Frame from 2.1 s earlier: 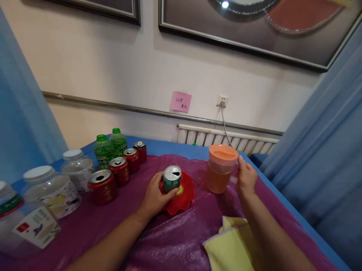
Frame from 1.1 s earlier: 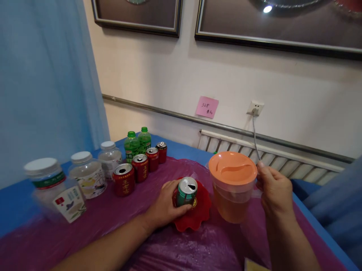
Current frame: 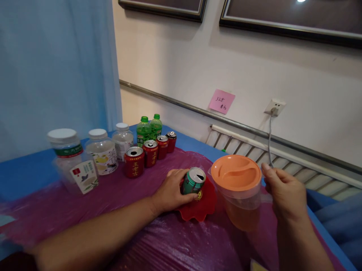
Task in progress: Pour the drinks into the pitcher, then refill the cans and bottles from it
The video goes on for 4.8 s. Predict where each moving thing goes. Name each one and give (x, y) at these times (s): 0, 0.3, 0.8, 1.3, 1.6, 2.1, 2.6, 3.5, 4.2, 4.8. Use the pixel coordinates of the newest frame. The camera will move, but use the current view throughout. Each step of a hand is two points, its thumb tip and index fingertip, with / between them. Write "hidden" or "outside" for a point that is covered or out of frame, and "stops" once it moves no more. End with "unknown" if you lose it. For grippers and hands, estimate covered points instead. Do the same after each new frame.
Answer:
green drink can: (194, 181) (194, 182) (195, 184) (195, 185) (195, 185) (195, 187) (195, 187) (195, 188) stops
clear pitcher with orange lid: (239, 192) (238, 193) (237, 194) (237, 196) (237, 197) (236, 198) (236, 199) (235, 202) (236, 205) (237, 205)
left hand: (197, 197)/(195, 174) (197, 198)/(195, 174) (198, 201)/(198, 175) (198, 203)/(199, 177) (198, 203)/(199, 177) (197, 205)/(200, 179) (198, 205)/(200, 179) (198, 207)/(200, 180) (198, 210)/(199, 184) (198, 210)/(199, 184)
right hand: (261, 165)/(267, 183) (260, 166)/(268, 186) (256, 167)/(265, 187) (254, 168)/(266, 189) (254, 170)/(265, 188) (252, 171)/(264, 188) (251, 172)/(263, 190) (249, 175)/(258, 187) (250, 178)/(258, 186) (251, 178)/(257, 185)

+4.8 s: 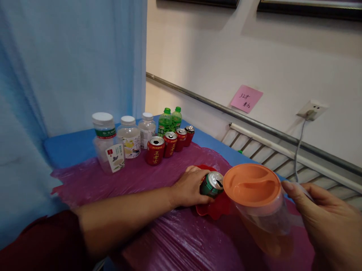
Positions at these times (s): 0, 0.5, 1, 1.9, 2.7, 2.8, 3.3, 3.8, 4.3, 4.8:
right hand: (281, 183)/(285, 192) (281, 183)/(287, 194) (282, 183)/(287, 192) (284, 185)/(290, 192) (284, 185)/(290, 194) (283, 186)/(290, 193) (283, 186)/(290, 192) (286, 187)/(290, 192) (289, 189)/(293, 192) (286, 187)/(291, 193)

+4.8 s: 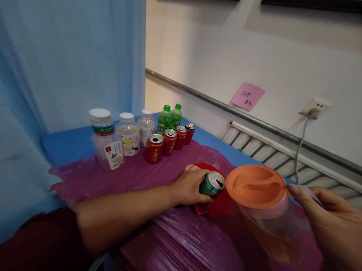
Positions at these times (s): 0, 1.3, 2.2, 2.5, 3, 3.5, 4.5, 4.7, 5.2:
right hand: (288, 187)/(292, 192) (281, 183)/(283, 193) (282, 182)/(284, 195) (281, 182)/(284, 196) (281, 182)/(284, 196) stops

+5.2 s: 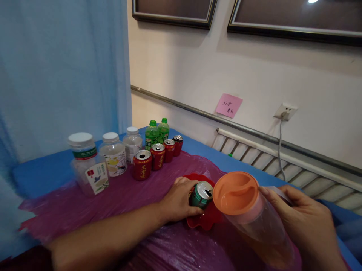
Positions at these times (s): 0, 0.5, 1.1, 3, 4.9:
green drink can: (201, 194) (202, 194) (201, 193) (201, 193) (304, 242)
clear pitcher with orange lid: (251, 215) (251, 215) (249, 215) (256, 196) (259, 192)
left hand: (203, 216)/(204, 188) (202, 216)/(204, 188) (203, 216)/(205, 188) (199, 207)/(202, 183) (200, 185)/(201, 174)
right hand: (261, 189)/(268, 200) (261, 189)/(267, 198) (260, 186)/(269, 201) (305, 182)/(305, 183) (304, 238)/(326, 234)

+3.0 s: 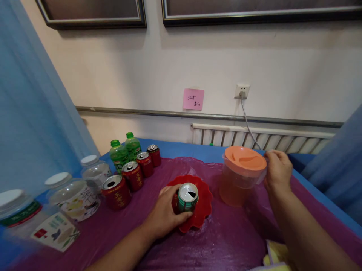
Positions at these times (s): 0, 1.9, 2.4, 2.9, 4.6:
green drink can: (187, 199) (277, 201) (290, 171) (286, 172) (292, 179)
red drink can with gold lettering: (116, 193) (116, 193) (116, 193) (116, 193) (171, 174)
left hand: (188, 214)/(185, 188) (182, 192)/(182, 180) stops
right hand: (267, 152)/(268, 153) (276, 201)/(290, 189) (287, 167)/(302, 163) (286, 170)/(303, 166) (170, 185)/(169, 160)

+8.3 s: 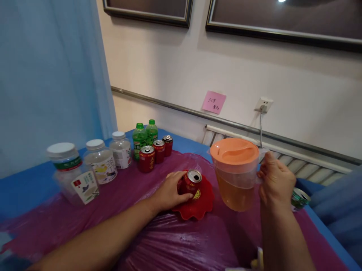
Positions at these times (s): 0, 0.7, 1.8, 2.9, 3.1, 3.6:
clear pitcher with orange lid: (236, 174) (232, 183) (231, 186) stops
right hand: (266, 152)/(264, 166) (251, 156)/(254, 169) (243, 159)/(248, 171) stops

